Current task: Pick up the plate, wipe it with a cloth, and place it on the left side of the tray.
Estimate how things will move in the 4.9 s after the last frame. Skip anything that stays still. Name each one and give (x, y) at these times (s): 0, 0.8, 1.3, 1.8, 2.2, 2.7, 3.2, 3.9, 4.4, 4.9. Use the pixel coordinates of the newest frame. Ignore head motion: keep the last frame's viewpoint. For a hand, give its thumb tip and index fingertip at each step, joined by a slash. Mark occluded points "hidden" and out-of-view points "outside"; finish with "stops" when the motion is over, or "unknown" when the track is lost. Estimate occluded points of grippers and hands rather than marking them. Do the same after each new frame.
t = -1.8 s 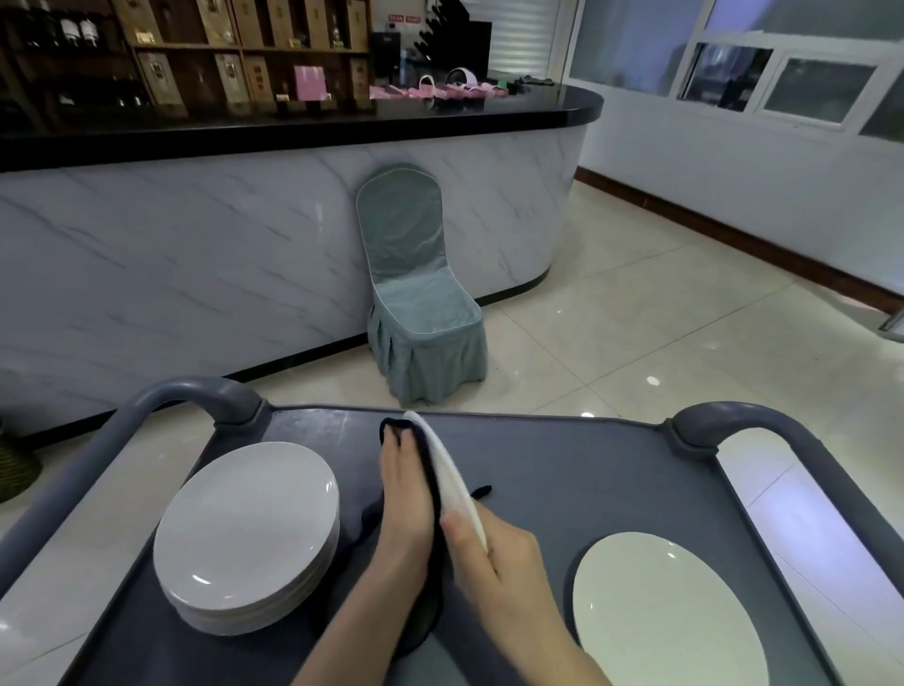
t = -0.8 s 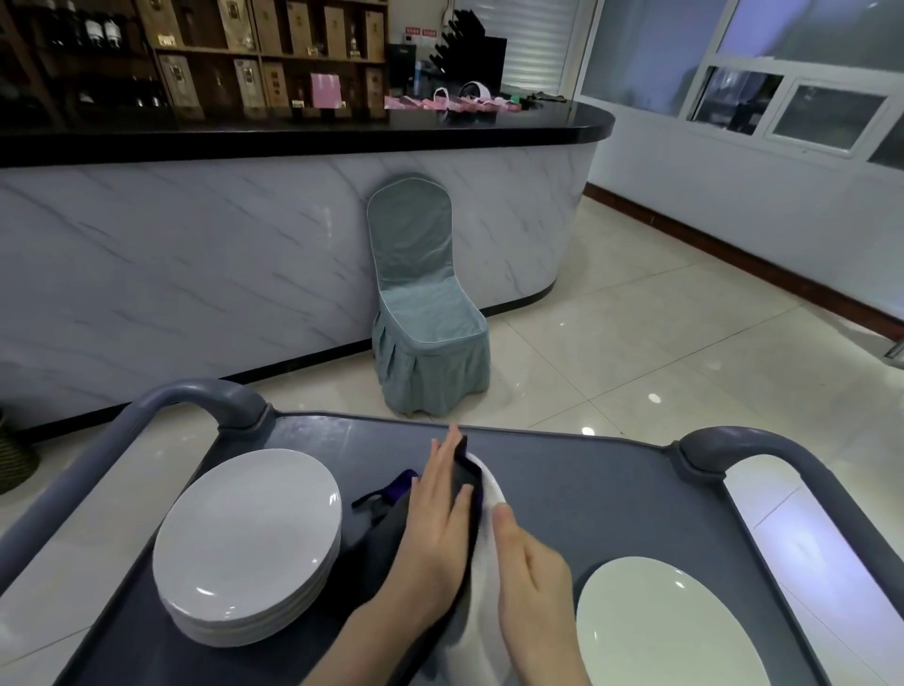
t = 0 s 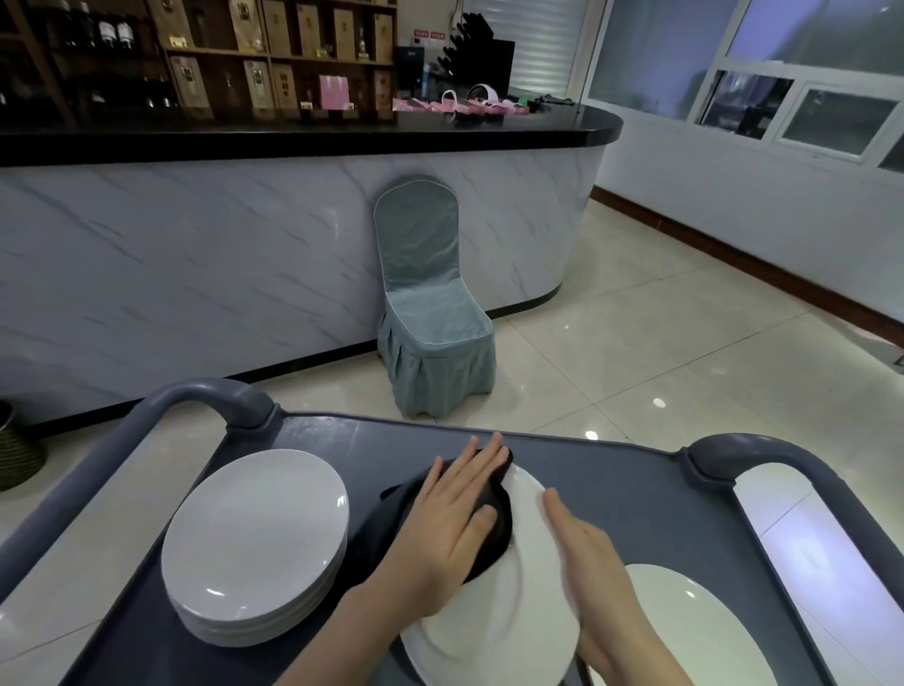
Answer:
round white plate: (492, 583) (521, 468) (514, 480) (504, 522) (505, 553) (522, 554) (538, 566) (466, 527) (338, 544) (279, 540)
dark wiping cloth: (431, 530) (425, 559) (426, 564) (430, 537) (420, 549) (423, 554) (431, 568) (420, 589) stops
left hand: (487, 499)/(505, 445) (493, 577)/(474, 497) (502, 594)/(511, 505) (512, 497)/(513, 436) (492, 468)/(487, 416) (492, 484)/(483, 426) (513, 498)/(504, 445) (422, 477)/(410, 459) (248, 518)/(251, 482) (174, 536)/(169, 507)
right hand: (540, 488)/(504, 507) (594, 429)/(564, 439) (581, 438)/(543, 448) (556, 468)/(516, 469) (563, 482)/(527, 482) (579, 486)/(541, 500) (600, 505)/(564, 506) (415, 597)/(412, 542) (392, 547)/(382, 538) (335, 533)/(319, 526)

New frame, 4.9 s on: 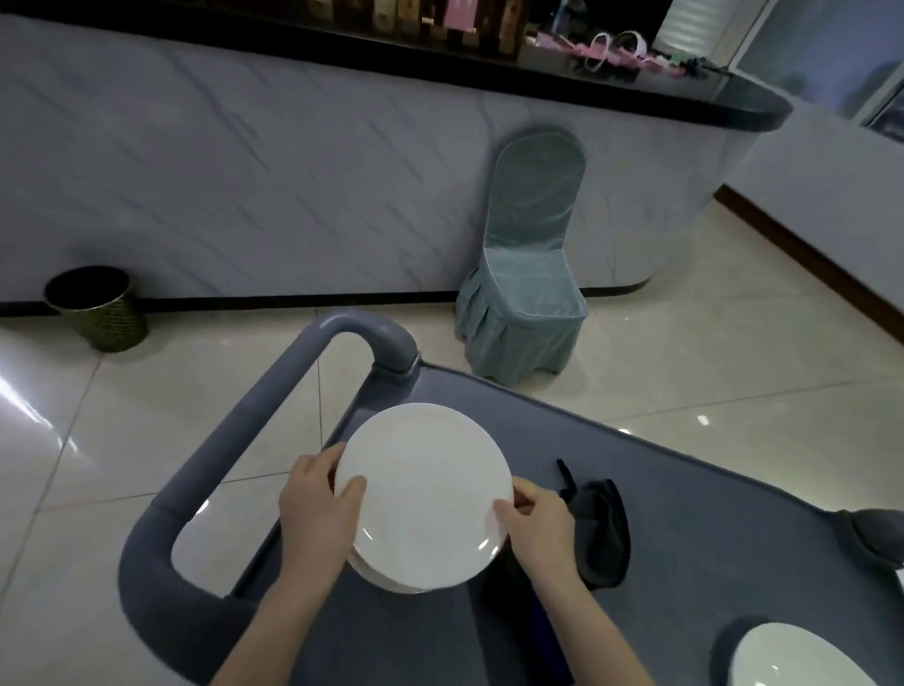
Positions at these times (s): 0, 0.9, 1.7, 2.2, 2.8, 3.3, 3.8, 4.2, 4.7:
round white plate: (424, 495) (393, 475) stops
round white plate: (802, 668) (802, 668) outside outside (711, 654) (692, 659) (687, 625) (701, 620) (743, 604)
dark wiping cloth: (572, 573) (572, 573) (572, 573) (572, 573) (572, 573) (550, 575) (698, 637) (673, 617) (662, 638)
left hand: (357, 475)/(350, 443) (546, 525)/(562, 497) outside/(756, 668) outside/(752, 677) (628, 627)/(633, 595) (543, 626)/(528, 601) (804, 646)/(812, 637) outside outside/(762, 677)
right hand: (503, 513)/(488, 501) (642, 567)/(635, 549) outside outside (812, 659)/(786, 645) (779, 650)/(756, 649) (805, 610)/(770, 611) (842, 604)/(788, 604) outside/(856, 611)

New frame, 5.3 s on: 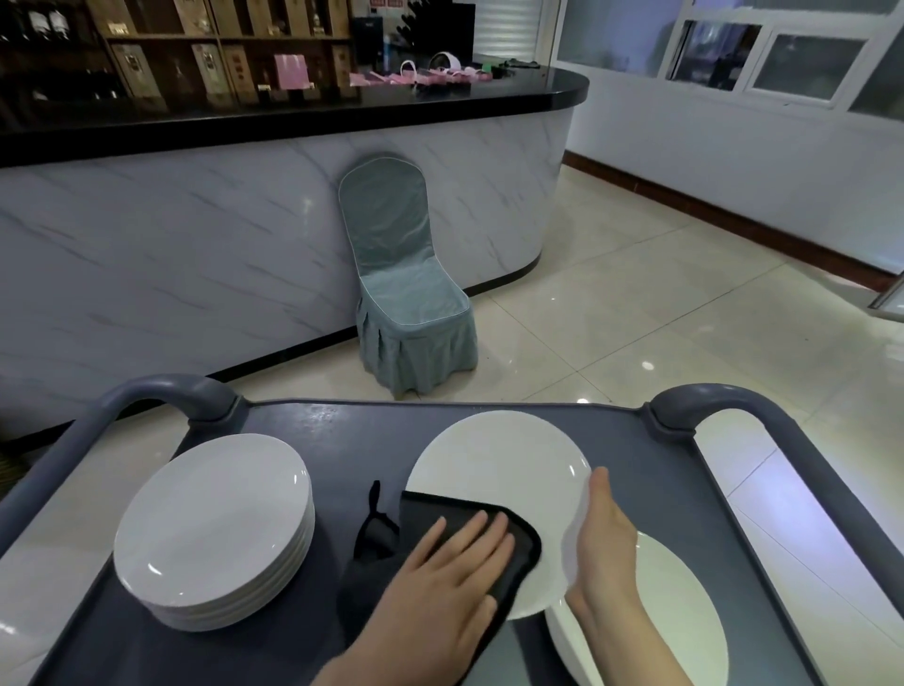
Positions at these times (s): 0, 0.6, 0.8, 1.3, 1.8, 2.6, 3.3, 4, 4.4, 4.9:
round white plate: (497, 515) (490, 511) (462, 540) (473, 528) (497, 553) (489, 563) (464, 494) (483, 556) (484, 537) (470, 472)
dark wiping cloth: (435, 573) (435, 554) (427, 543) (428, 568) (385, 574) (371, 580) (374, 573) (384, 575) (385, 567) (403, 563)
left hand: (485, 609)/(505, 551) (497, 599)/(509, 535) (501, 523)/(507, 467) (510, 583)/(520, 514) (431, 468)/(423, 480) (428, 467)/(412, 479) (377, 447)/(381, 480) (440, 458)/(420, 477) (419, 455)/(401, 482) (382, 459)/(400, 470)
right hand: (591, 467)/(555, 483) (583, 460)/(548, 478) (543, 485)/(510, 497) (555, 471)/(519, 489) (547, 479)/(534, 501) (527, 476)/(509, 486) (529, 460)/(530, 452) (494, 452)/(500, 486) (521, 445)/(517, 479) (553, 440)/(538, 475)

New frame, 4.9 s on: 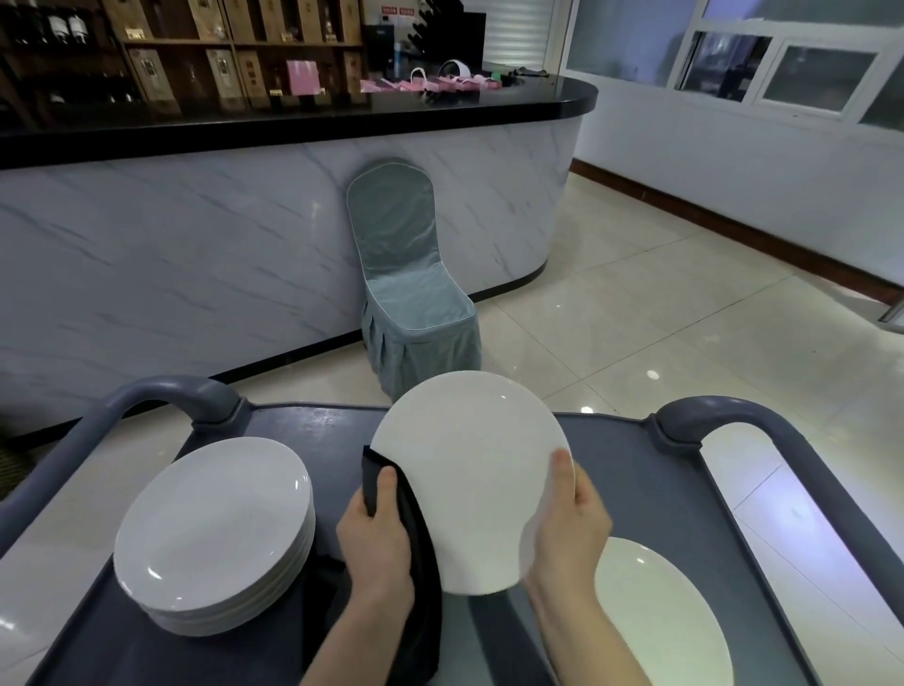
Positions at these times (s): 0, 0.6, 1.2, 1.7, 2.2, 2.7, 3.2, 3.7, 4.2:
round white plate: (472, 482) (486, 556) (490, 554) (482, 573) (476, 530) (472, 557) (480, 555) (469, 499) (456, 558)
dark wiping cloth: (403, 573) (390, 570) (380, 591) (373, 593) (369, 587) (360, 596) (373, 595) (371, 571) (347, 581)
left hand: (384, 467)/(402, 479) (432, 467)/(417, 490) (411, 480)/(402, 507) (431, 475)/(410, 500) (400, 461)/(389, 494) (402, 475)/(383, 509) (395, 490)/(376, 529) (383, 437)/(388, 469) (421, 458)/(400, 480)
right hand: (557, 452)/(541, 487) (501, 456)/(525, 496) (516, 456)/(530, 498) (493, 467)/(525, 507) (511, 451)/(518, 480) (521, 474)/(521, 514) (525, 469)/(522, 505) (528, 423)/(532, 471) (468, 466)/(484, 487)

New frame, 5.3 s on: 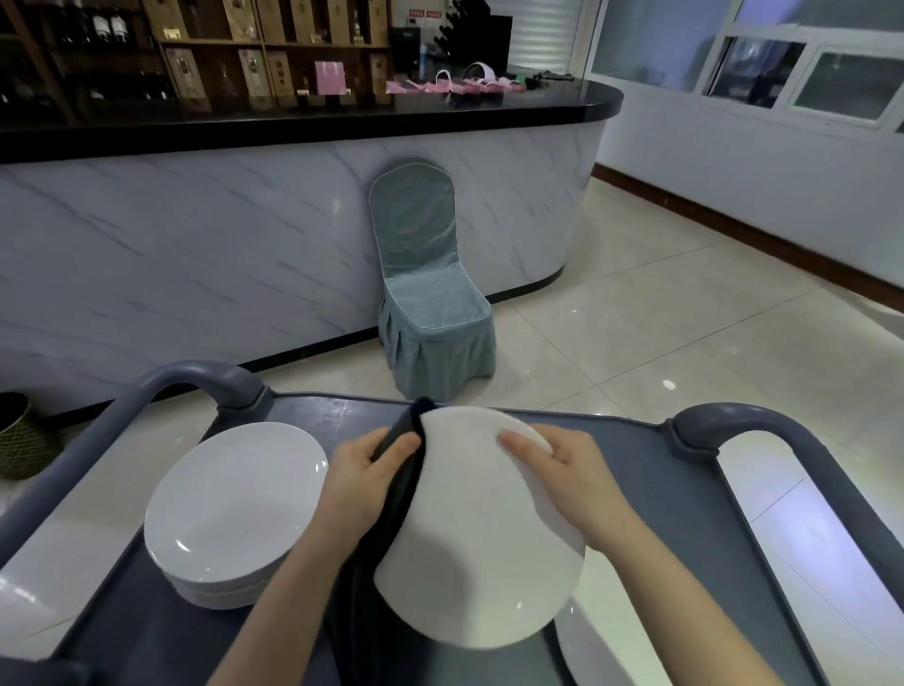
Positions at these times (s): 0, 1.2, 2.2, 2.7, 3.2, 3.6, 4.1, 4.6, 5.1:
round white plate: (479, 528) (443, 443) (466, 500) (476, 520) (474, 531) (500, 557) (516, 559) (512, 480) (522, 451)
dark wiping cloth: (367, 559) (412, 563) (397, 536) (391, 538) (402, 546) (400, 566) (396, 563) (387, 562) (386, 567)
left hand: (409, 434)/(413, 457) (368, 462)/(379, 468) (428, 434)/(414, 392) (460, 465)/(458, 406) (488, 500)/(493, 436) (436, 474)/(441, 425) (434, 502)/(437, 449) (440, 507)/(436, 442) (461, 550)/(452, 478)
right hand: (502, 430)/(525, 467) (505, 452)/(492, 442) (456, 478)/(436, 445) (491, 457)/(464, 440) (499, 467)/(473, 452) (541, 491)/(511, 477) (560, 495)/(528, 482) (585, 422)/(551, 417) (600, 414)/(570, 406)

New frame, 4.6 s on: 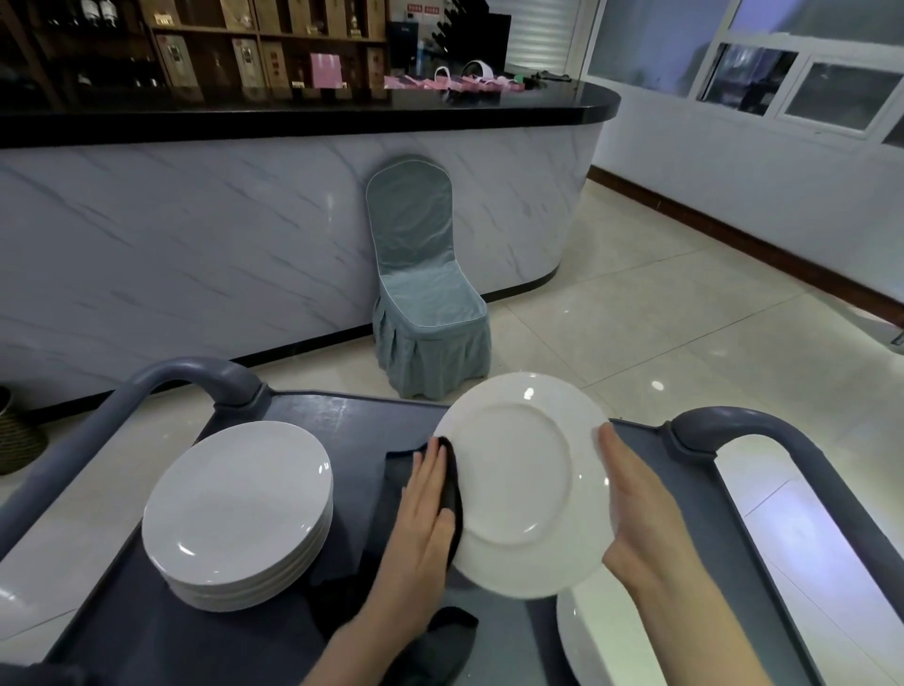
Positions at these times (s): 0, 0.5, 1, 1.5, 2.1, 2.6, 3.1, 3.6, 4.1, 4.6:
round white plate: (523, 484) (531, 454) (544, 460) (508, 522) (516, 525) (509, 521) (518, 512) (519, 526) (435, 492) (333, 485)
dark wiping cloth: (398, 566) (399, 570) (409, 574) (428, 562) (422, 554) (410, 566) (412, 586) (404, 587) (403, 620) (403, 620)
left hand: (449, 510)/(445, 445) (471, 553)/(461, 481) (490, 600)/(493, 516) (506, 485)/(524, 432) (506, 477)/(513, 426) (479, 477)/(486, 428) (480, 486)/(493, 440) (486, 497)/(488, 450) (385, 453)/(381, 444) (249, 495)/(247, 469)
right hand: (597, 426)/(561, 420) (610, 418)/(579, 409) (609, 417)/(589, 413) (538, 465)/(512, 454) (547, 466)/(519, 456) (548, 465)/(521, 460) (565, 459)/(539, 458) (560, 476)/(537, 471) (402, 536)/(387, 485) (417, 483)/(408, 482)

